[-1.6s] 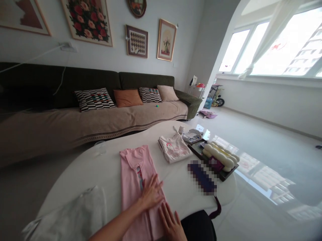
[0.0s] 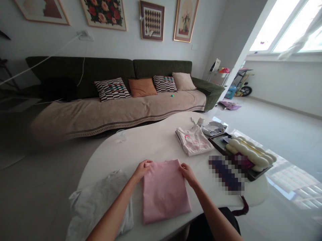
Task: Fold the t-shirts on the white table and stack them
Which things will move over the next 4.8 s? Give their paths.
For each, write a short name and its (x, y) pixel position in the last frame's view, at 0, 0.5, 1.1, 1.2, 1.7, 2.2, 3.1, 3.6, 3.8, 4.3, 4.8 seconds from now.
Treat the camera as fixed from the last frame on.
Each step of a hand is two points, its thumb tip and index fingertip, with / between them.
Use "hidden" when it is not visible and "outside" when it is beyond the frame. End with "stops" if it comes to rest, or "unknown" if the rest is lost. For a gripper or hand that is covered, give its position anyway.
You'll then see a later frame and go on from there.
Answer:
pink t-shirt: (165, 191) (166, 192) (165, 195) (165, 195) (163, 191) (161, 180) (167, 182) (182, 193) (178, 192) (190, 192) (197, 137)
left hand: (150, 168)/(152, 164) (172, 177)/(174, 168) (177, 183)/(176, 167) (173, 179)/(173, 166) (150, 169)/(151, 161) (142, 168)/(143, 163) (152, 181)/(155, 177) (171, 198)/(172, 188) (158, 190)/(158, 182) (176, 193)/(177, 182) (190, 141)/(182, 135)
right hand: (176, 167)/(177, 165) (183, 176)/(182, 179) (189, 204)/(188, 194) (182, 191)/(182, 179) (174, 172)/(171, 162) (176, 157)/(176, 155) (166, 216)/(164, 213) (199, 184)/(202, 179) (196, 196)/(198, 194) (205, 183)/(202, 182) (208, 135)/(209, 131)

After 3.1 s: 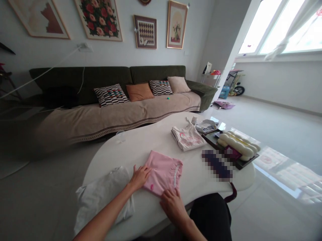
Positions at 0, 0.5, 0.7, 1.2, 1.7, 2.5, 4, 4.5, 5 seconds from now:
pink t-shirt: (163, 173) (176, 182) (173, 182) (183, 181) (189, 135) stops
light grey t-shirt with blue lettering: (103, 199) (103, 199) (103, 199) (103, 199) (103, 199) (108, 204) (144, 197) (144, 126) (154, 175)
left hand: (150, 174)/(153, 171) (166, 186)/(168, 178) (156, 181)/(156, 175) (171, 181)/(172, 173) (183, 137)/(176, 133) (109, 186)/(108, 180) unknown
right hand: (163, 202)/(161, 199) (192, 174)/(195, 170) (189, 184)/(191, 184) (197, 172)/(194, 172) (199, 131)/(201, 128) (161, 179)/(158, 174) (277, 170)/(256, 152) (191, 106)/(189, 101) (190, 199)/(185, 197)

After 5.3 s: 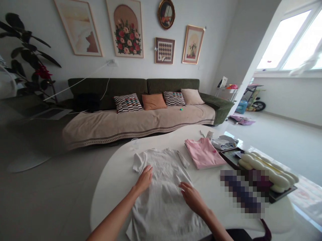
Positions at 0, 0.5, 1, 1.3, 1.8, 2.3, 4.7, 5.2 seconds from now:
light grey t-shirt with blue lettering: (164, 193) (164, 193) (164, 193) (164, 193) (164, 193) (164, 193) (177, 189) (177, 183)
left hand: (151, 174)/(154, 168) (151, 173)/(147, 163) (150, 160)/(149, 154) (150, 161)/(145, 153) (156, 180)/(156, 168) (157, 235)/(157, 201) (145, 154)/(146, 155) (148, 154)/(149, 153)
right hand: (184, 191)/(178, 187) (176, 166)/(174, 160) (170, 158)/(169, 152) (171, 157)/(172, 151) (169, 184)/(169, 173) (178, 206)/(179, 189) unknown

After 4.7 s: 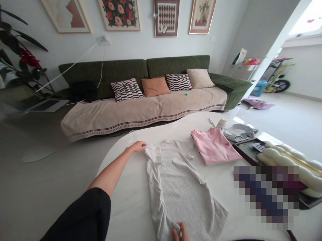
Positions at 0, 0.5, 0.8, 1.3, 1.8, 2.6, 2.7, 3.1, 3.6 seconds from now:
light grey t-shirt with blue lettering: (181, 189) (181, 186) (181, 190) (181, 190) (185, 187) (168, 192) (169, 192) (169, 188) (167, 186)
left hand: (145, 148)/(146, 149) (147, 148)/(149, 147) (161, 165)/(160, 155) (176, 150)/(176, 148) (185, 143)/(184, 142) (160, 148)/(162, 147) (161, 148)/(162, 146) (170, 141)/(168, 143) (170, 140)/(168, 140)

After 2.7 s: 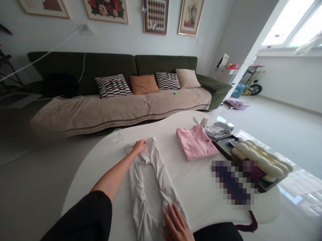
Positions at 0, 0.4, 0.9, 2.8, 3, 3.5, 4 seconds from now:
light grey t-shirt with blue lettering: (151, 189) (151, 185) (150, 183) (151, 187) (151, 187) (151, 187) (154, 225)
left hand: (146, 146)/(147, 144) (155, 138)/(154, 140) (156, 138)/(154, 137) (151, 149)/(146, 141) (148, 154)/(143, 145) outside/(153, 224) unknown
right hand: (169, 228)/(164, 212) (173, 211)/(169, 196) (170, 215)/(170, 199) (166, 205)/(167, 188) (159, 189)/(161, 174) (180, 237)/(169, 212) outside

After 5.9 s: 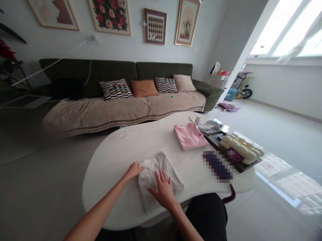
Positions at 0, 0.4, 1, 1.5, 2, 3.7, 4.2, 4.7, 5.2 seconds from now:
pink t-shirt: (190, 136) (190, 136) (190, 136) (190, 136) (190, 136) (190, 136) (171, 148) (76, 205) (76, 205)
light grey t-shirt with blue lettering: (158, 179) (158, 186) (163, 178) (164, 179) (173, 178) (190, 129) (166, 146) (73, 210) (73, 210)
white t-shirt with blue graphic: hidden hidden hidden hidden hidden hidden hidden (124, 168) (113, 171)
left hand: (146, 167)/(145, 165) (146, 168)/(152, 163) (149, 178)/(148, 177) (151, 171)/(150, 173) (162, 172)/(158, 164) unknown
right hand: (149, 189)/(155, 172) (157, 179)/(155, 169) (177, 173)/(179, 173) (175, 165)/(177, 166) (183, 168)/(182, 166) (199, 136)/(201, 137) unknown

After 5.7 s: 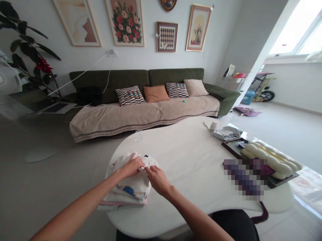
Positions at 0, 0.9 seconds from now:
white t-shirt with blue graphic: (133, 178) (201, 197)
left hand: (140, 170)/(145, 171) (139, 137)/(135, 139)
right hand: (150, 175)/(144, 171) (267, 145)/(266, 150)

